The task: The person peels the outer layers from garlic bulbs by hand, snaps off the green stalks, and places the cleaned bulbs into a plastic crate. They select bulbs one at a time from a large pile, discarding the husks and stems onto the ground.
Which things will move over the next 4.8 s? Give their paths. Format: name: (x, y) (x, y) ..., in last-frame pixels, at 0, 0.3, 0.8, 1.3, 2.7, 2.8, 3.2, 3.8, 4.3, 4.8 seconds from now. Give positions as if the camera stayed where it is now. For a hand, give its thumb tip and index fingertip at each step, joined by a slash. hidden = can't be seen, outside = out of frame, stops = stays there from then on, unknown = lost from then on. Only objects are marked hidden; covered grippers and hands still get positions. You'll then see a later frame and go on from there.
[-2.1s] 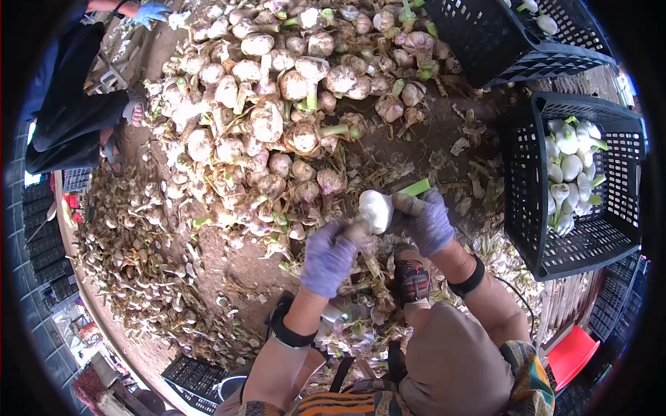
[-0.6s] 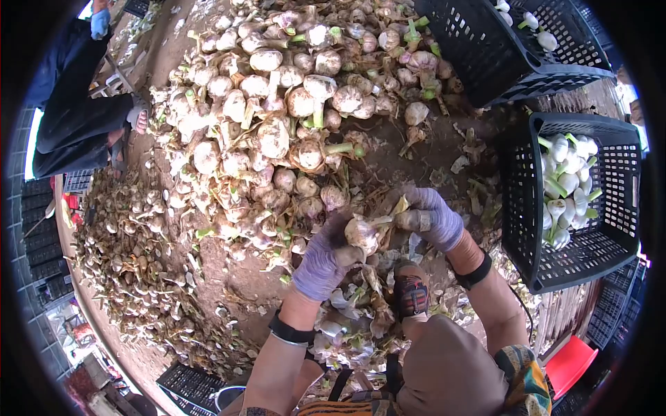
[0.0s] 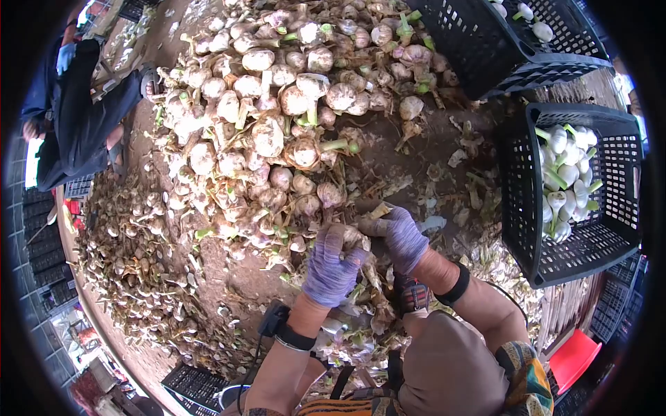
large garlic bulb with green stalk: (351, 239) (338, 242) (343, 246) (341, 233) (367, 233) (365, 222) (362, 230) (360, 235) (373, 221) (361, 235)
left hand: (356, 250)/(364, 241) (327, 249)/(336, 223) (354, 260)/(341, 234) (327, 233)/(348, 224) (377, 271)/(373, 256) (400, 306)/(392, 294) (357, 242)/(356, 245) (350, 253)/(356, 256) (351, 255)/(355, 256) (348, 241)/(349, 229)
right hand: (364, 227)/(359, 210) (364, 238)/(358, 210) (356, 227)/(353, 221) (362, 241)/(358, 212) (374, 229)/(373, 224) (384, 207)/(383, 213) (385, 223)/(381, 223) (380, 247)/(379, 237) (403, 213)/(395, 213) (381, 242)/(381, 232)

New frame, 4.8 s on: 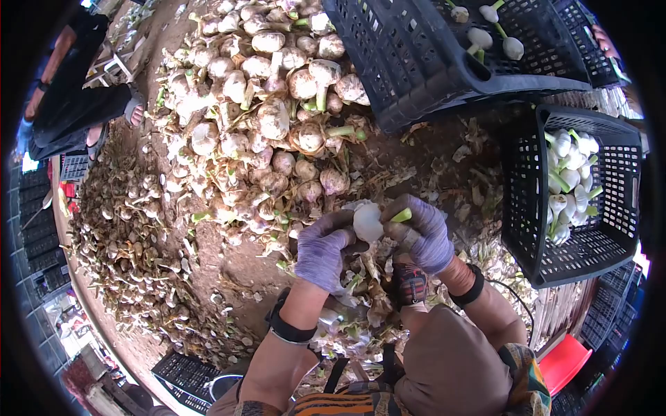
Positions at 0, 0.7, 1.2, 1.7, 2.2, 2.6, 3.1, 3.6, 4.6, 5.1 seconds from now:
large garlic bulb with green stalk: (367, 223) (358, 228) (379, 221) (471, 255) (545, 111) (393, 211) stops
small garlic bulb with green stalk: hidden hidden hidden hidden hidden (332, 220) (339, 246) (333, 250) (328, 248) (332, 243)
left hand: (353, 229)/(353, 216) (348, 253)/(346, 245) (320, 249)/(313, 243) (361, 267)/(360, 256) (341, 301)/(342, 286) (343, 244)/(321, 208) (353, 264)/(332, 237) (328, 262)/(325, 235) (327, 254)/(335, 239) (323, 240)/(342, 230)
right hand: (387, 230)/(388, 221) (380, 257)/(377, 242) (413, 215)/(405, 224) (495, 232)/(478, 224) (353, 158)/(363, 133) (356, 194)/(352, 200) (355, 229)/(357, 219) (357, 253)/(349, 207) (359, 259)/(355, 228) (369, 245)/(364, 212)

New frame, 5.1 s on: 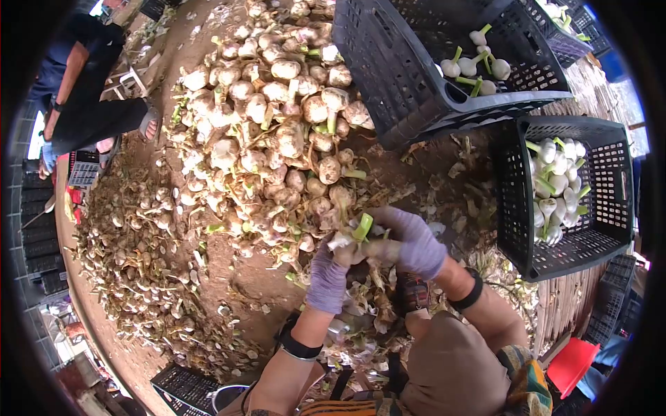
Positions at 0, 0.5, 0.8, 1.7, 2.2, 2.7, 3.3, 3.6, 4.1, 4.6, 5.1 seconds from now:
small garlic bulb with green stalk: (343, 243) (375, 235) (376, 234) (318, 287) (315, 294) (333, 271) (333, 275) (333, 277) (331, 283) (334, 268) (334, 280)
garlic bulb with green stalk: (329, 170) (329, 170) (329, 170) (329, 170) (325, 180) (301, 227) (331, 234) (326, 227) (334, 233) (346, 224) (330, 230)
left hand: (336, 240)/(351, 235) (338, 281)/(339, 258) (362, 293)/(356, 270) (322, 282)/(320, 270) (329, 278)/(328, 265) (349, 253)/(326, 224) (349, 267)/(334, 235) (351, 263)/(334, 235) (345, 265)/(333, 239) (363, 267)/(336, 231) (330, 252)/(334, 234)
right hand: (376, 243)/(371, 216) (396, 217)/(388, 219) (397, 215)/(389, 215) (372, 215)/(361, 199) (358, 212)/(349, 191) (350, 234)/(344, 218) (352, 233)/(351, 231) (352, 238)/(350, 233) (356, 241)/(355, 228) (360, 242)/(358, 235) (383, 215)/(378, 201)

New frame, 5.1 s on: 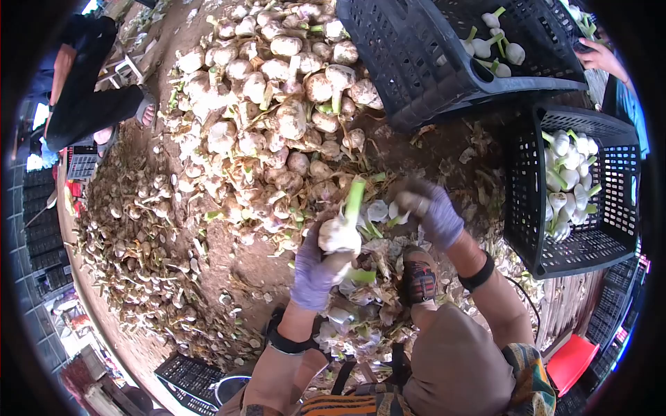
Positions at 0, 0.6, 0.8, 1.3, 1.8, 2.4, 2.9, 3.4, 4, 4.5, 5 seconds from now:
small garlic bulb with green stalk: (339, 274) (345, 273) (347, 272) (351, 272) (353, 272) (354, 271) (318, 275) hidden hidden hidden hidden
garlic bulb with green stalk: (339, 236) (381, 228) (382, 215) (360, 223) (364, 222) (368, 224) (410, 243) (433, 289) hidden hidden hidden
left hand: (335, 244)/(339, 222) (379, 272)/(378, 255) (365, 312)/(358, 302) (359, 239)/(364, 238) (358, 242)/(363, 241) (359, 246)/(361, 247) (327, 248)/(324, 231) (345, 264)/(353, 247) (164, 366)/(159, 350) (292, 291)/(292, 276) (372, 330)/(384, 312)
right hand: (393, 204)/(387, 187) (387, 214)/(382, 215) (403, 194)/(396, 193) (382, 243)/(371, 233) (379, 236)/(380, 221) (394, 213)/(391, 211) (410, 232)/(401, 220) (442, 305)/(435, 277) (577, 283)/(579, 238) (396, 221)/(390, 212) (420, 193)/(425, 165)

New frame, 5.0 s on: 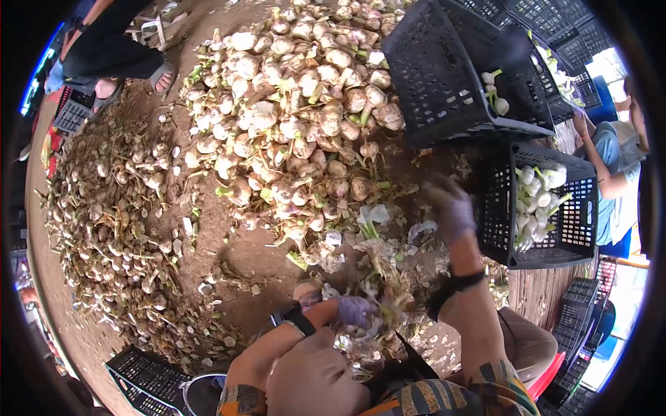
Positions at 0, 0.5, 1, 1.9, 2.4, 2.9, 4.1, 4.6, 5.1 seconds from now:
garlic bulb with green stalk: hidden (340, 249) (361, 255) (331, 244) (315, 250) (353, 250) (362, 242) (570, 97) hidden
left hand: (368, 322)/(376, 307) (350, 252)/(344, 227) (368, 272)/(369, 234) (342, 255)/(335, 230) (301, 241)/(326, 244) (301, 248)/(292, 228) (316, 258)/(316, 250) (349, 313)/(355, 296) (321, 260)/(322, 246)
right hand: (432, 189)/(434, 173) (357, 256)/(347, 229) (376, 235)/(366, 236) (350, 247)/(348, 229) (371, 233)/(375, 212) (362, 246)/(366, 239) (385, 222)/(366, 224) (581, 158)/(558, 133) (350, 205)/(354, 185)

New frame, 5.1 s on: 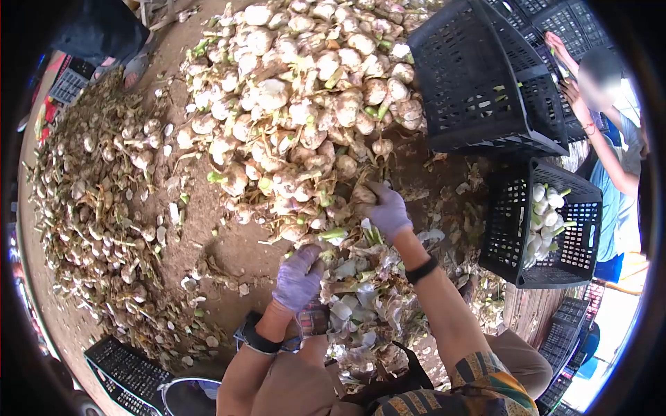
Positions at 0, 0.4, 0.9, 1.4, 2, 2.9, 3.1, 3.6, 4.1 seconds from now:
small purplish garlic bulb: (364, 193) (330, 252) (325, 265) (311, 255) (315, 249) (341, 258) (331, 256) (348, 223) (314, 274)
left hand: (322, 265)/(324, 249) (344, 267)/(325, 230) (333, 271)/(326, 245) (326, 272)/(322, 243) (328, 263)/(318, 235) (305, 249)/(303, 236) (303, 259)/(297, 244) (318, 293)/(317, 285) (306, 257)/(316, 242)
right hand: (359, 206)/(364, 184) (344, 246)/(345, 239) (343, 254)/(345, 222) (333, 267)/(326, 246) (333, 262)/(339, 235) (349, 255)/(359, 254) (365, 234)/(365, 236) (366, 224)/(364, 224) (347, 262)/(339, 249)

